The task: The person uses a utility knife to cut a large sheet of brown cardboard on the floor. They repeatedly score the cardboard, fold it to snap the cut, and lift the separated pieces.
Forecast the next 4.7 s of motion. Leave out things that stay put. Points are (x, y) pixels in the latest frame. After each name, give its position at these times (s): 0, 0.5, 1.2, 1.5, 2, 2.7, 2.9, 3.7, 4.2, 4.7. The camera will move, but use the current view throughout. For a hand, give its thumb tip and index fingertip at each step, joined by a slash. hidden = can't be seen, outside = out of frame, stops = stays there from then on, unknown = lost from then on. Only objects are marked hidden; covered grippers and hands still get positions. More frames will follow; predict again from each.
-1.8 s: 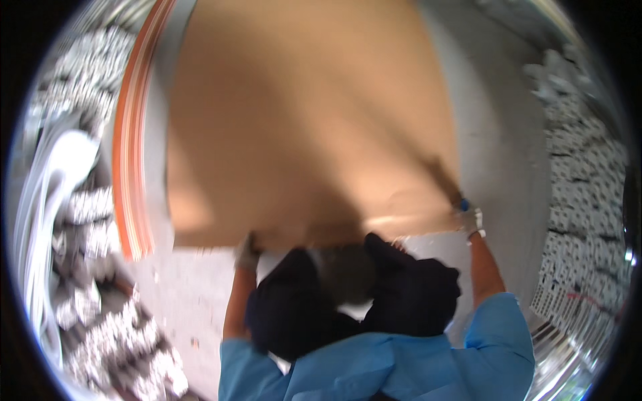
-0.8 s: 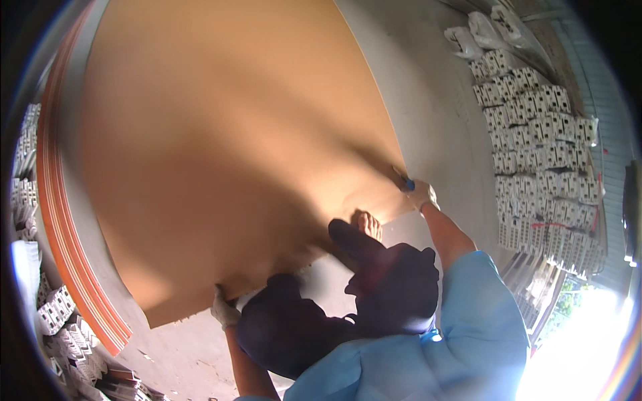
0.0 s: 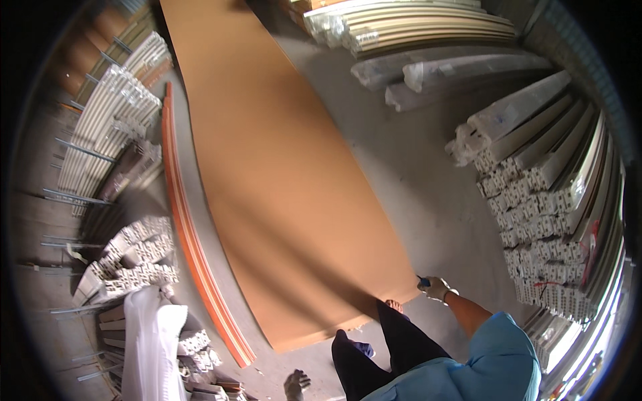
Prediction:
blue utility knife: (424, 282) (408, 207) (365, 86) (326, 38) (312, 51) (252, 15) (239, 23) (273, 19) (265, 23) (265, 26)
large brown cardboard sheet: (281, 175) (281, 175) (281, 175) (281, 175) (281, 175) (281, 175) (281, 175) (281, 175) (281, 175) (242, 35)
left hand: (294, 371)/(300, 372) (252, 342)/(260, 348) (207, 158)/(213, 168) (194, 142)/(199, 154) (184, 65)/(186, 68) (203, 35)/(205, 37) (198, 36)/(201, 39) (200, 56)/(198, 60) (224, 60)/(219, 57) (226, 61)/(220, 58)
right hand: (418, 287)/(421, 284) (398, 212)/(401, 214) (356, 87)/(362, 93) (318, 39)/(322, 44) (305, 50)/(310, 55) (248, 15)/(252, 17) (237, 22)/(241, 23) (268, 20)/(270, 22) (261, 24)/(265, 26) (262, 27)/(265, 27)

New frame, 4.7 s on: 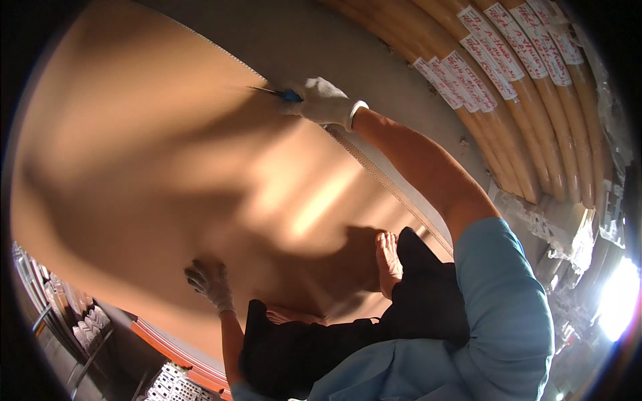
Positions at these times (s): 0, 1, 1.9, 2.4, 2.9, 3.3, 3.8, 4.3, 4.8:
blue utility knife: (292, 96) (298, 91) (263, 37) (358, 100) (468, 114) (421, 72) (432, 172) (251, 42) (317, 91)
large brown cardboard sheet: (221, 190) (190, 196) (153, 202) (123, 232) (106, 259) (79, 251) (114, 197) (160, 186) (186, 179)
left hand: (222, 264)/(193, 260) (230, 257)/(205, 249) (136, 313)/(136, 324) unknown
right hand: (282, 110)/(285, 95) (283, 99)/(298, 102) (231, 35)/(237, 33) (310, 59)/(324, 61) (417, 3)/outside (366, 13)/(376, 13) (402, 131)/(400, 105) (211, 45)/(227, 37) (304, 100)/(314, 95)

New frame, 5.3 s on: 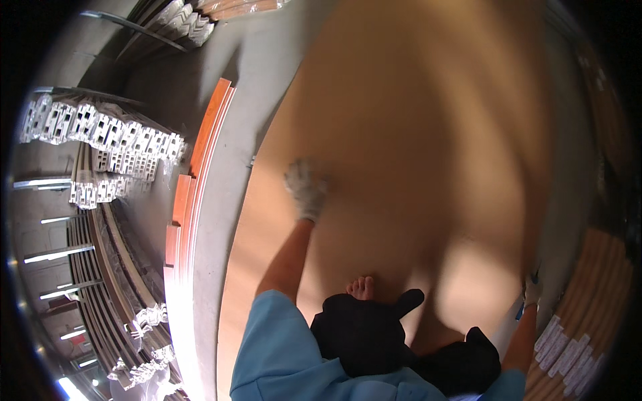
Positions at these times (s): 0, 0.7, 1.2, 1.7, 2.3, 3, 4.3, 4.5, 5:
blue utility knife: (528, 294) (526, 302) (525, 282) (534, 291) (483, 188) (270, 172) (467, 270) (462, 266) (441, 253)
large brown cardboard sheet: (401, 150) (405, 165) (426, 173) (425, 178) (410, 168) stops
left hand: (326, 178)/(311, 159) (253, 152)/(251, 153) (244, 163)/(237, 158) (249, 163)/(240, 159) (251, 170)/(249, 160) (264, 173)/(251, 156) (253, 170)/(247, 159) (257, 169)/(252, 154) (354, 206)/(355, 190)
right hand: (529, 272)/(531, 276) (531, 279)/(528, 287) (522, 274)/(519, 282) (534, 274)/(532, 281) (472, 194)/(473, 182) (286, 182)/(274, 167) (482, 285)/(461, 261) (478, 279)/(460, 255) (441, 257)/(439, 247)

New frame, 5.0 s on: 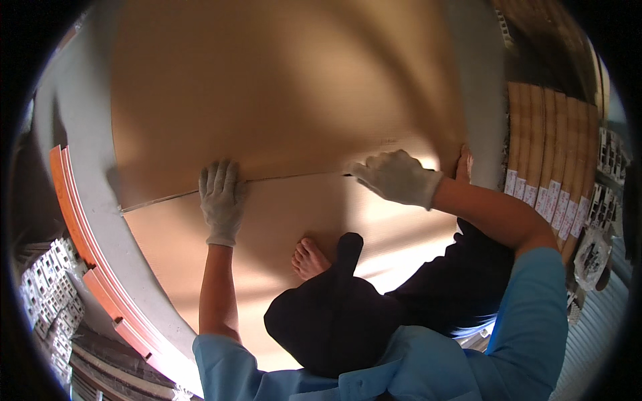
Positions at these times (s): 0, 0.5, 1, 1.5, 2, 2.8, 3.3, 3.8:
blue utility knife: (366, 174) (302, 175) (310, 177) (286, 181) (210, 188) (333, 175) (319, 174) (312, 172)
left hand: (241, 180)/(232, 162) (242, 175)/(235, 162) (241, 175)/(234, 161) (206, 179)/(199, 167) (149, 190)/(142, 182) (211, 174)/(205, 155) (251, 175)/(246, 156) (256, 172)/(247, 154)
right hand: (368, 178)/(361, 169) (312, 180)/(309, 172) (319, 185)/(317, 178) (287, 187)/(287, 180) (218, 192)/(216, 188) (343, 179)/(338, 172) (329, 176)/(325, 169) (325, 175)/(321, 169)

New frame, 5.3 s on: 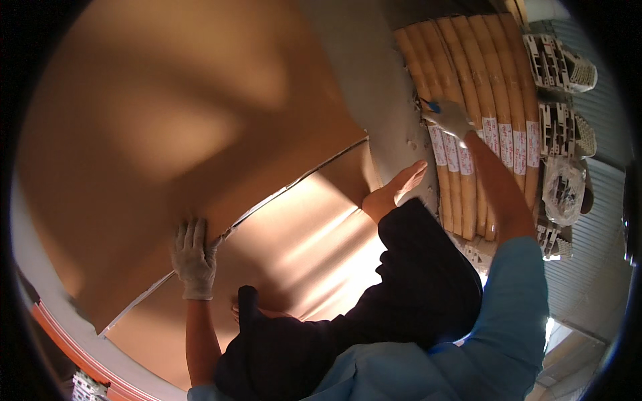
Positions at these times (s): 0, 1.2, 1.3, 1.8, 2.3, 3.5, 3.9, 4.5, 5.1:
blue utility knife: (434, 107) (409, 83) (417, 85) (396, 105) (506, 194) outside hidden hidden outside
large brown cardboard sheet: (186, 130) (161, 121) (159, 114) (144, 114) (97, 63) hidden hidden hidden hidden
left hand: (216, 235)/(201, 219) (153, 272)/(169, 249) (135, 265)/(153, 241) (139, 281)/(146, 266) unknown
right hand: (429, 115)/(434, 108) (386, 76)/(398, 70) (392, 77)/(403, 73) (380, 97)/(391, 99) (501, 181)/(495, 179) unknown

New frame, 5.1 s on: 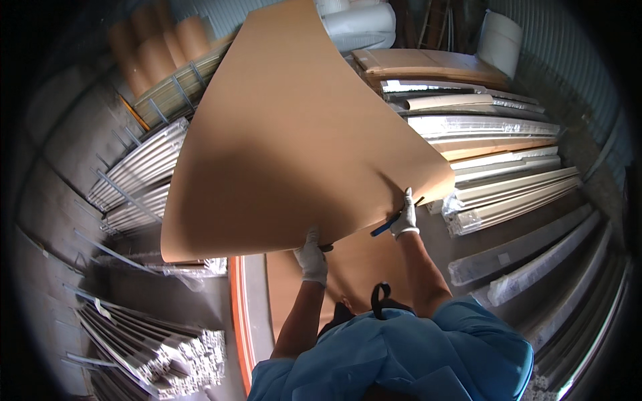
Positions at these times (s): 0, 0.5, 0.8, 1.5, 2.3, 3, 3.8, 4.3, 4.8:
blue utility knife: (395, 218) (434, 315) (442, 394) outside outside outside outside outside outside
large brown cardboard sheet: (296, 135) (335, 248) (333, 360) outside outside outside outside outside outside
left hand: (313, 228)/(307, 222) (328, 337)/(329, 333) outside outside outside outside outside outside outside
right hand: (409, 191)/(394, 192) (435, 290)/(437, 296) (445, 376)/(447, 380) outside outside outside outside outside outside

